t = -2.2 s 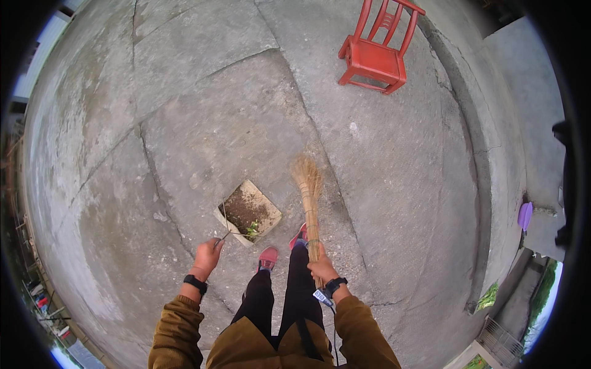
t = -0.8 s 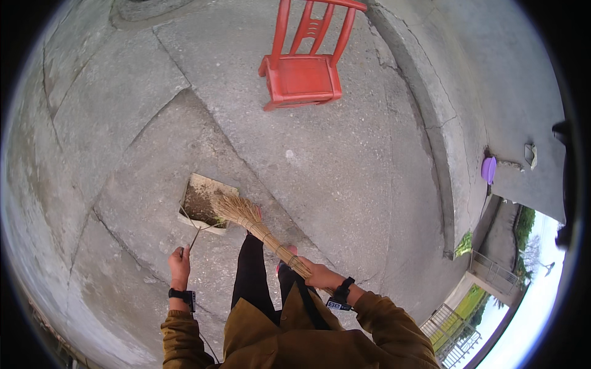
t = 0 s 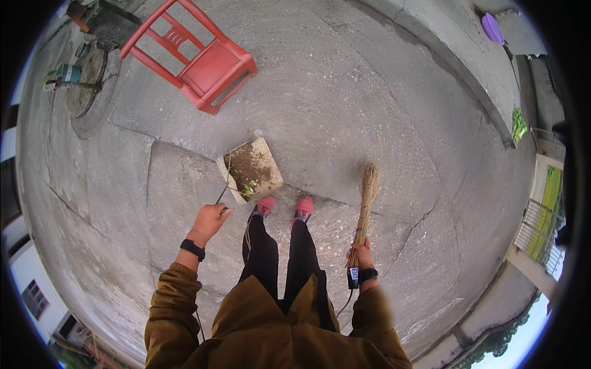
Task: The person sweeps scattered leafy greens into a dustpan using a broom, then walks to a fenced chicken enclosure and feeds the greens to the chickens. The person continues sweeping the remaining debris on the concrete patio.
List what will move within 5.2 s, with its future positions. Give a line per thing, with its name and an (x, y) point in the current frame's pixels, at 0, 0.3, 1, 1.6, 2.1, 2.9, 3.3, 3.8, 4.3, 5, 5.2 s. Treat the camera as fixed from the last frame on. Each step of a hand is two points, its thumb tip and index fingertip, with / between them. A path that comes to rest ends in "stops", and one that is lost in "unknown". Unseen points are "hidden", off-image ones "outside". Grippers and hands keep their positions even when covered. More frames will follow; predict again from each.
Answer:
straw hand broom: (365, 208) (357, 214) (378, 205) (426, 174) (420, 162) (463, 230) (479, 209) (504, 198) (517, 170) (514, 157) (518, 165)
white dustpan with long wire handle: (250, 170) (270, 164) (315, 153) (387, 110) (392, 109) (481, 122) (491, 123) (502, 132) (510, 141) stops
left hand: (232, 212)/(222, 214) (249, 197)/(238, 195) (289, 169)/(276, 169) (370, 113)/(360, 111) (380, 106)/(369, 104) (472, 101)/(469, 103) (490, 109)/(488, 111) (502, 121)/(500, 120) (510, 133)/(508, 132) (512, 140)/(510, 139) (513, 142)/(511, 141)
right hand: (353, 246)/(359, 238) (331, 249)/(340, 243) (358, 258)/(367, 247) (409, 195)/(413, 192) (430, 217)/(423, 209) (458, 247)/(453, 250) (477, 220)/(471, 224) (504, 208)/(501, 210) (517, 184)/(516, 182) (518, 174)/(516, 169) (523, 185)/(522, 180)

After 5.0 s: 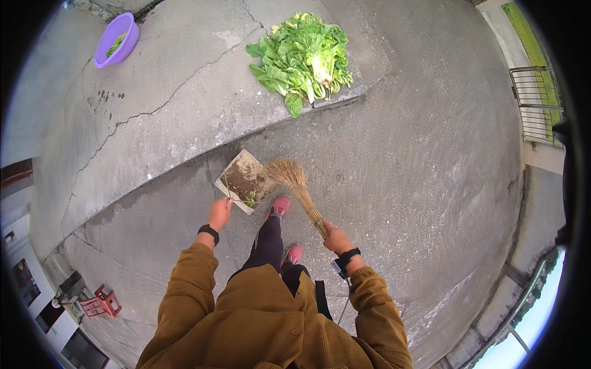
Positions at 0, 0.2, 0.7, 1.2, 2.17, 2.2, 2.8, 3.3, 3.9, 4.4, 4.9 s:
straw hand broom: (302, 196) (327, 205) (420, 198) (478, 159) (494, 52) (492, 49) outside outside outside outside outside
white dustpan with long wire handle: (245, 181) (251, 179) (320, 170) (417, 137) (448, 44) (447, 41) (431, 1) outside outside outside outside
left hand: (232, 199)/(228, 202) (238, 200)/(234, 203) (300, 188)/(293, 191) (403, 132)/(396, 135) (444, 41)/(442, 44) (444, 39)/(442, 42) outside/(427, 1) outside outside outside outside
right hand: (328, 238)/(326, 219) (354, 264)/(354, 241) (425, 258)/(426, 240) (478, 205)/(477, 195) (502, 74)/(501, 74) (501, 70)/(499, 70) (476, 14)/(474, 13) outside outside outside outside

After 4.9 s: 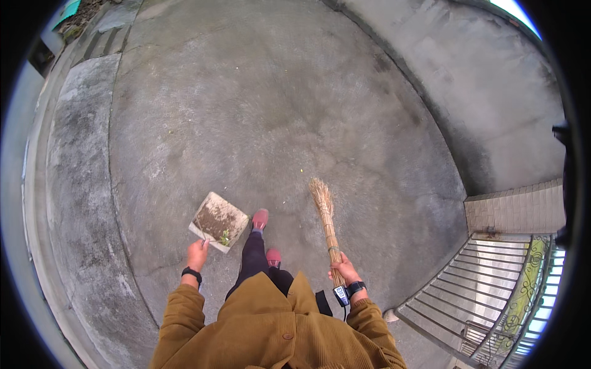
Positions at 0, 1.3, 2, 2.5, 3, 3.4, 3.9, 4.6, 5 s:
straw hand broom: (328, 221) (317, 131) (309, 59) (290, 45) (308, 6) outside outside outside outside
white dustpan with long wire handle: (219, 221) (247, 119) (253, 52) (254, 44) (253, 19) outside outside outside outside
left hand: (208, 240)/(204, 245) (234, 124)/(229, 130) (250, 56)/(245, 61) (253, 46)/(249, 50) (245, 18)/(242, 22) outside/(242, 1) outside outside outside
right hand: (331, 265)/(333, 253) (339, 168)/(339, 158) (319, 73)/(321, 70) (323, 43)/(318, 46) (320, 9)/(320, 11) outside outside outside outside

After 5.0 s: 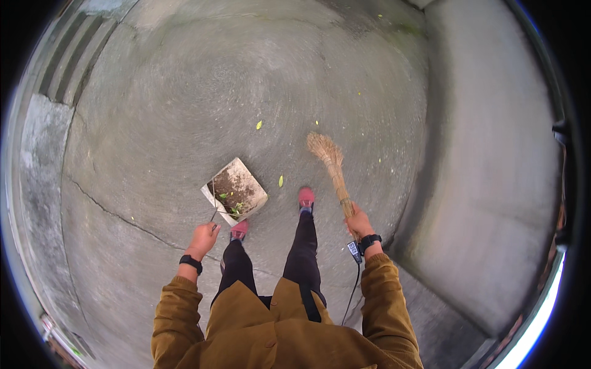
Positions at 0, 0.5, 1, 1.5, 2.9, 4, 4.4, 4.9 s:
straw hand broom: (336, 175) (342, 158) (343, 155) (322, 174) (363, 190) (467, 277) (480, 307) (466, 309)
white dustpan with long wire handle: (235, 191) (265, 187) (265, 196) (262, 200) (274, 216) (346, 308) (390, 352) outside
left hand: (220, 226)/(214, 230) (261, 227)/(255, 232) (267, 233)/(263, 238) (263, 228)/(259, 232) (256, 246)/(255, 250) (307, 352)/(295, 351) outside outside
right hand: (346, 220)/(348, 203) (353, 201)/(356, 183) (360, 201)/(361, 182) (369, 207)/(362, 187) (394, 232)/(389, 214) (453, 312)/(456, 301) (447, 351)/(455, 338) (424, 360)/(442, 342)

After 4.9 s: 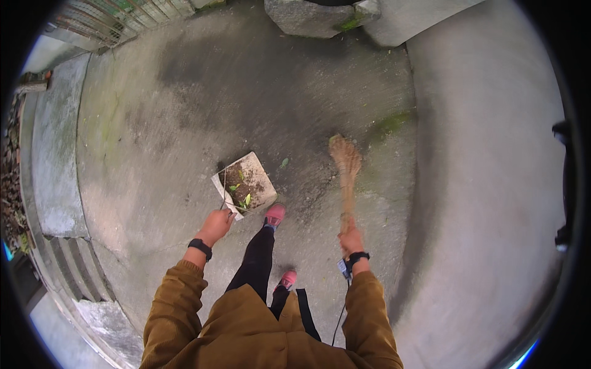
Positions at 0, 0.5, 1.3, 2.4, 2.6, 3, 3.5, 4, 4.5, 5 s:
straw hand broom: (347, 182) (316, 185) (381, 253) (392, 242) (409, 244) (389, 209) (265, 102) (122, 47) (94, 45) (91, 46)
white dustpan with long wire handle: (245, 184) (254, 157) (347, 193) (375, 197) (370, 193) (285, 145) (85, 124) (50, 142) (61, 125) (63, 117)
left hand: (238, 212)/(231, 215) (250, 191)/(246, 191) (341, 227)/(331, 226) (366, 214)/(357, 213) (334, 210)/(322, 213) (226, 212)/(225, 224) (92, 174)/(98, 187) (50, 145)/(53, 151) (52, 148)/(55, 152) (54, 135)/(55, 139)
right hand: (343, 235)/(351, 217) (322, 256)/(329, 232) (367, 295)/(376, 283) (382, 287)/(386, 276) (397, 287)/(403, 276) (391, 250)/(393, 248) (300, 138)/(305, 133) (139, 47)/(137, 44) (100, 47)/(101, 44) (92, 51)/(94, 48)

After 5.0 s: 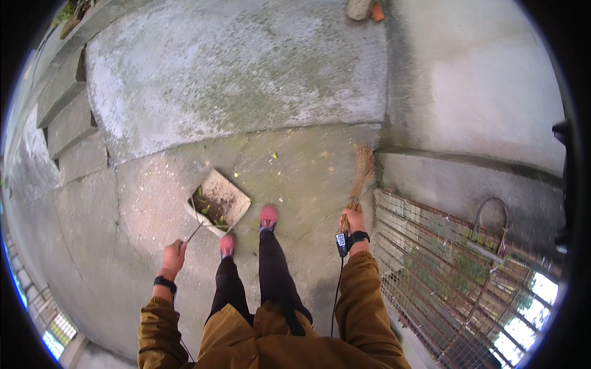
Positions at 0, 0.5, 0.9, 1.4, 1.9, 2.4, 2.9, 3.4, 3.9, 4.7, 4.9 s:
straw hand broom: (358, 183) (262, 219) (239, 231) (297, 261) (248, 268) (243, 283) (188, 267) (125, 244) (84, 251) (83, 282) (83, 279)
white dustpan with long wire handle: (218, 201) (206, 196) (196, 202) (196, 213) (189, 218) (150, 271) (166, 312) (172, 302) (154, 306) (139, 315) (132, 318)
left hand: (186, 243)/(183, 246) (188, 221)/(185, 224) (193, 217)/(189, 220) (186, 240)/(181, 241) (184, 242)/(180, 241) (153, 300)/(155, 300) (174, 316)/(179, 316) (178, 309)/(182, 309) (171, 321)/(172, 319) (151, 329)/(150, 328) (141, 329)/(142, 329)
right hand: (343, 212)/(350, 207) (289, 274)/(293, 250) (269, 285)/(271, 264) (277, 300)/(287, 290) (260, 330)/(270, 310) (272, 321)/(271, 310) (201, 277)/(195, 269) (129, 247)/(125, 243) (83, 243)/(81, 242) (85, 280)/(84, 279) (86, 280)/(84, 277)

